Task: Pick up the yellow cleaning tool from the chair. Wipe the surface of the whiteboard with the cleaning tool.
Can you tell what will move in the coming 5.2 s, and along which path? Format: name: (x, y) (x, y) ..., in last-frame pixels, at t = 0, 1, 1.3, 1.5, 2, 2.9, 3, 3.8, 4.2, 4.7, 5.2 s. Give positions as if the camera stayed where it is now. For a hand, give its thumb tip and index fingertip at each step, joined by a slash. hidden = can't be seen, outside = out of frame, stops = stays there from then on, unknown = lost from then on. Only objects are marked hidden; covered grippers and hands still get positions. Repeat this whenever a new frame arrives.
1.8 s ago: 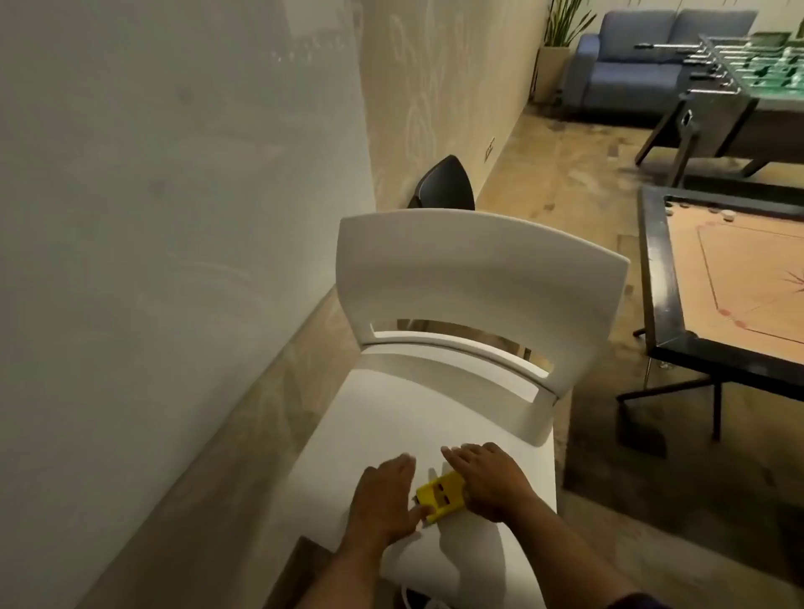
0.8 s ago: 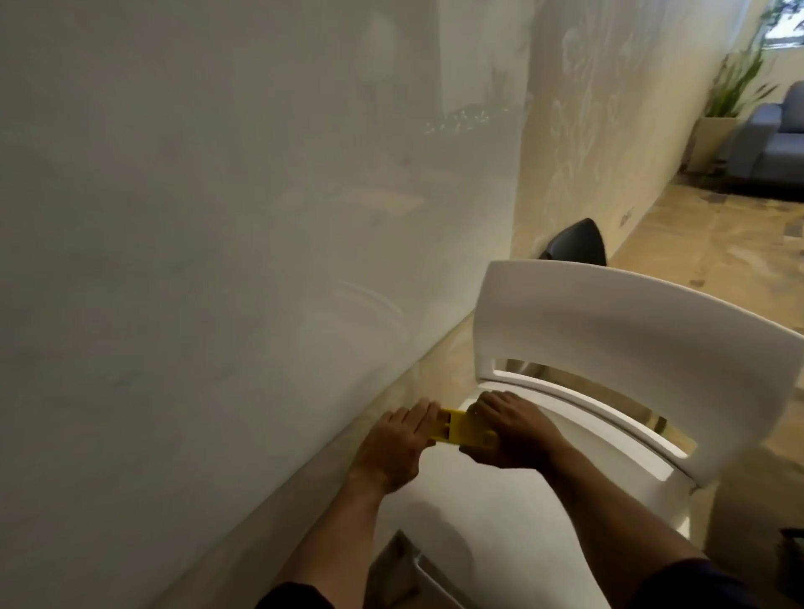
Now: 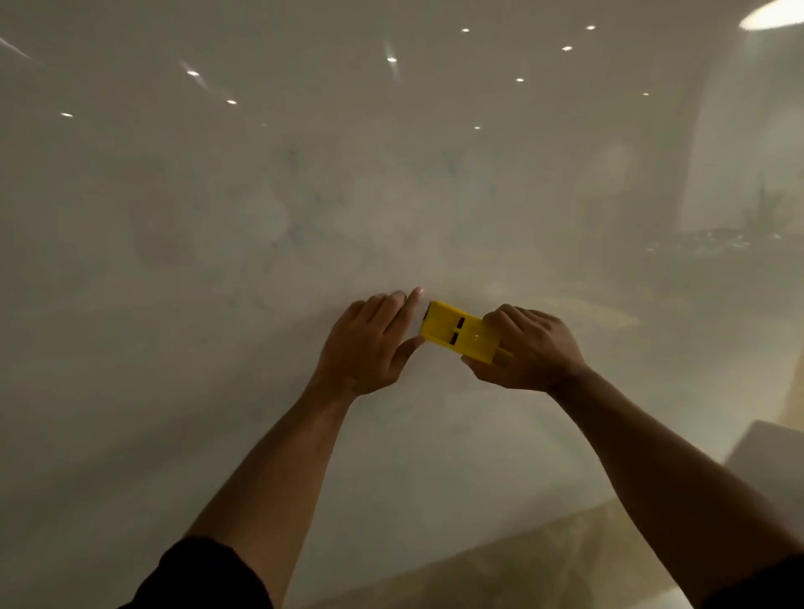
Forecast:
yellow whiteboard eraser: (469, 337) (268, 156) (247, 142) (180, 264) (167, 214) (333, 132) (280, 199) (224, 281) (212, 265) (303, 237) (380, 197)
left hand: (414, 328)/(405, 284) (73, 245)/(23, 193) (74, 246)/(25, 193) (72, 245)/(23, 194) (72, 248)/(26, 195) (121, 230)/(94, 166) (128, 217)/(108, 150) (120, 193)/(116, 131) (123, 197)/(115, 133) (136, 198)/(119, 123) (248, 171)/(240, 94)
right hand: (470, 350)/(495, 325) (284, 177)/(270, 126) (239, 178)/(223, 131) (190, 257)/(163, 231) (189, 220)/(140, 199) (321, 169)/(308, 135) (299, 213)/(263, 189) (251, 289)/(202, 268) (230, 283)/(187, 268) (336, 242)/(286, 231) (408, 208)/(367, 191)

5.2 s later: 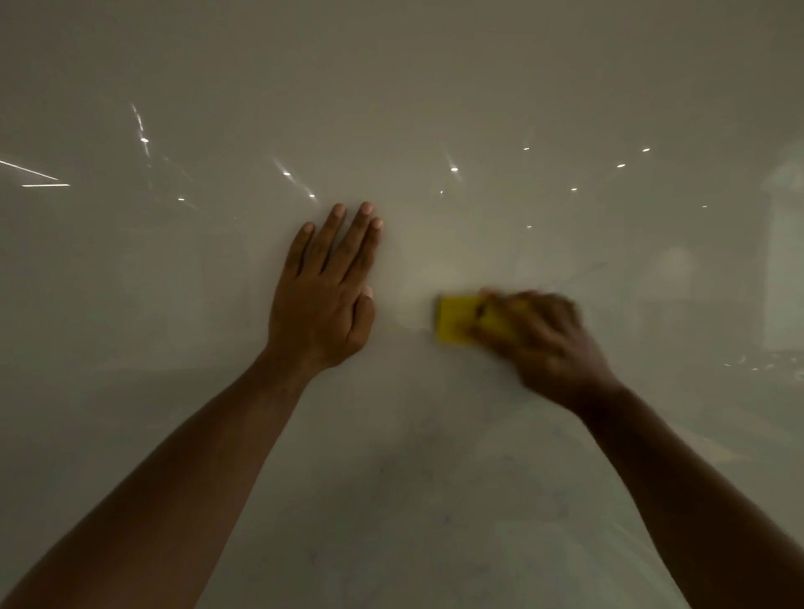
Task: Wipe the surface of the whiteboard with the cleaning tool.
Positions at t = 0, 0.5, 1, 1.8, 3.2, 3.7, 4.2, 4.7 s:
yellow whiteboard eraser: (486, 319) (545, 235) (580, 306) (493, 354) (423, 404) (436, 421) (509, 406) (453, 410)
left hand: (357, 284)/(366, 217) (358, 282)/(363, 220) (360, 282)/(363, 223) (361, 283)/(361, 227) (372, 304)/(383, 249) (372, 307)/(379, 251) (368, 329)/(367, 274) (357, 346)/(367, 290)
right hand: (516, 333)/(473, 313) (530, 272)/(523, 227) (563, 328)/(579, 284) (488, 387)/(481, 346) (423, 433)/(409, 396) (474, 421)/(453, 385) (496, 434)/(495, 395) (428, 450)/(408, 420)

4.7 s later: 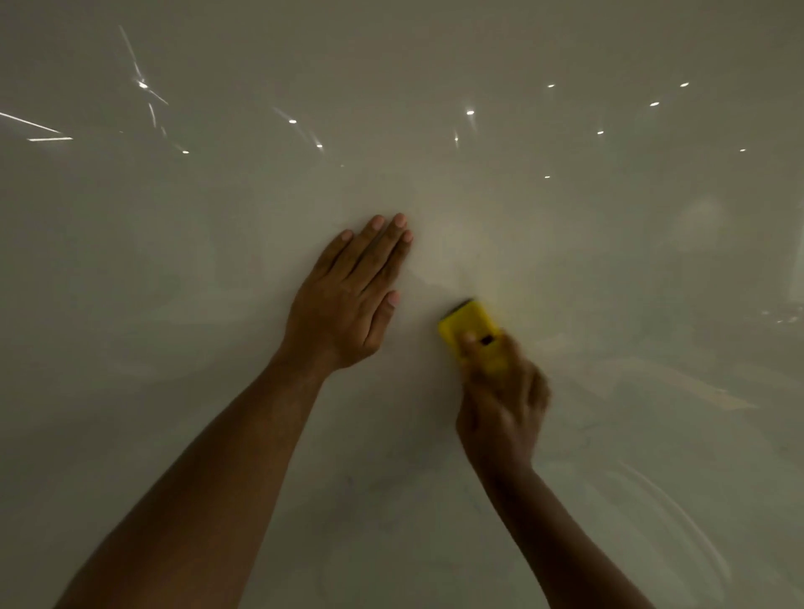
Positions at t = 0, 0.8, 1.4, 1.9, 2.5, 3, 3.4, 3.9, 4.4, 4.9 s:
yellow whiteboard eraser: (484, 348) (379, 389) (379, 322) (384, 344) (366, 467) (441, 412) (519, 391) (446, 431) (383, 507) (402, 464)
left hand: (388, 284)/(398, 226) (296, 264)/(282, 205) (271, 291)/(262, 234) (237, 293)/(203, 236) (238, 309)/(203, 249) (239, 311)/(201, 251) (236, 311)/(201, 251) (289, 378)/(274, 324) (306, 396)/(290, 345) (304, 398)/(288, 347)
right hand: (458, 386)/(439, 358) (390, 399)/(356, 391) (377, 360)/(337, 344) (417, 348)/(365, 339) (370, 487)/(338, 479) (466, 422)/(442, 391) (498, 432)/(477, 398) (456, 452)/(429, 426) (390, 519)/(355, 512) (394, 482)/(367, 462)

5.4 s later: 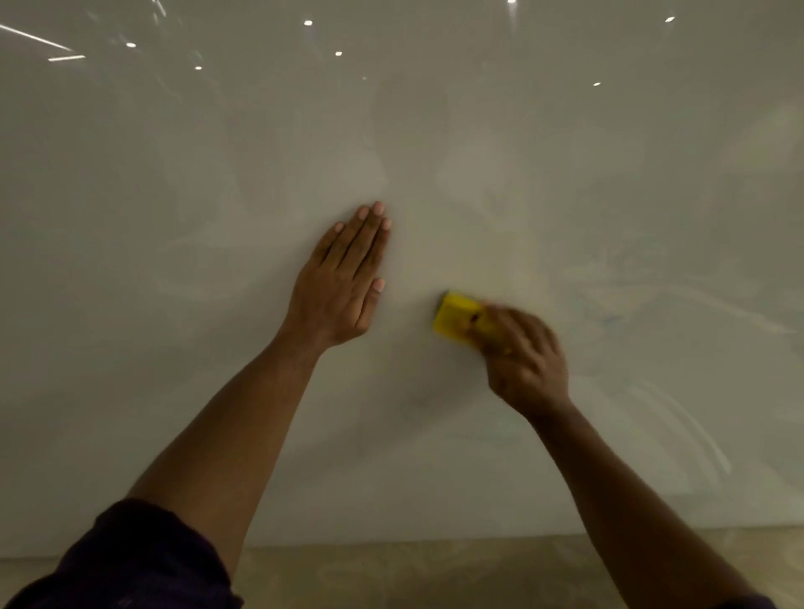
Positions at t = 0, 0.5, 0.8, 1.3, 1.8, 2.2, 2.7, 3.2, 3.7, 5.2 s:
yellow whiteboard eraser: (482, 328) (543, 302) (631, 272) (629, 270) (661, 324) (654, 358) (601, 373) (600, 391) (580, 373) (632, 445)
left hand: (378, 269)/(378, 212) (444, 250)/(461, 188) (509, 230)/(539, 164) (571, 211)/(610, 149) (571, 210)/(612, 149) (573, 210)/(611, 150) (572, 208)/(610, 149) (559, 258)/(589, 208) (559, 258)/(588, 209) (515, 283)/(546, 242)
right hand: (500, 332)/(485, 306) (541, 323)/(537, 295) (592, 298)/(606, 264) (619, 289)/(630, 256) (646, 345)/(671, 317) (609, 372)/(647, 347) (574, 386)/(601, 355) (566, 406)/(597, 379) (560, 395)/(583, 358) (598, 447)/(629, 430)

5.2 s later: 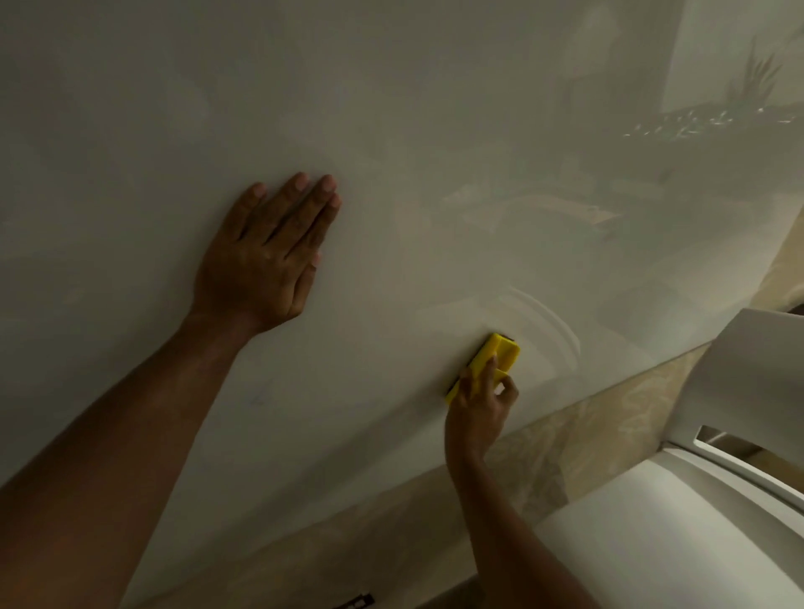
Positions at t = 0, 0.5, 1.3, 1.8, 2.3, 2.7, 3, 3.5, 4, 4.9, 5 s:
yellow whiteboard eraser: (484, 370) (448, 389) (415, 407) (265, 402) (224, 466) (201, 499) (166, 476) (227, 511) (306, 463) (277, 477) (314, 463)
left hand: (309, 243)/(324, 186) (309, 248)/(323, 191) (279, 299)/(303, 257) (171, 298)/(195, 253) (126, 323)/(111, 266) (119, 356)/(86, 306) (120, 365)/(88, 315) (133, 427)/(111, 387) (138, 426)/(134, 384) (281, 387)/(316, 352) (280, 388)/(312, 350)
right hand: (456, 382)/(479, 357) (431, 391)/(450, 372) (397, 414)/(430, 390) (279, 430)/(242, 417) (236, 478)/(209, 478) (198, 521)/(195, 513) (158, 514)/(145, 511) (220, 540)/(216, 524) (300, 472)/(269, 467) (291, 497)/(256, 477) (333, 473)/(318, 443)

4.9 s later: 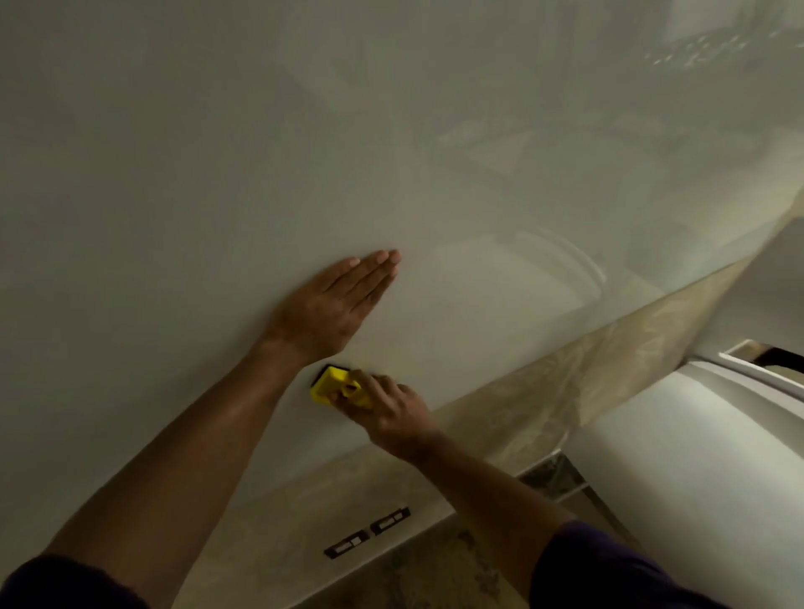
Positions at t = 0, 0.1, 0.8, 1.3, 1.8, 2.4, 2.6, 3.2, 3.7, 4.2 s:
yellow whiteboard eraser: (350, 392) (384, 378) (440, 373) (454, 360) (310, 394) (486, 337) (411, 388) (485, 378) (482, 382) (495, 372)
left hand: (362, 298)/(395, 261) (360, 299)/(391, 259) (360, 297)/(392, 256) (359, 299)/(393, 260) (340, 274)/(363, 232) (329, 278)/(361, 233) (338, 275)/(363, 232) (378, 286)/(413, 244) (471, 288)/(511, 263) (479, 291)/(513, 270)
right hand: (365, 410)/(332, 391) (401, 387)/(388, 359) (426, 387)/(440, 375) (433, 364)/(453, 359) (323, 407)/(306, 411) (472, 348)/(492, 341) (399, 404)/(412, 392) (483, 377)/(505, 373) (483, 376)/(495, 378) (495, 367)/(505, 371)

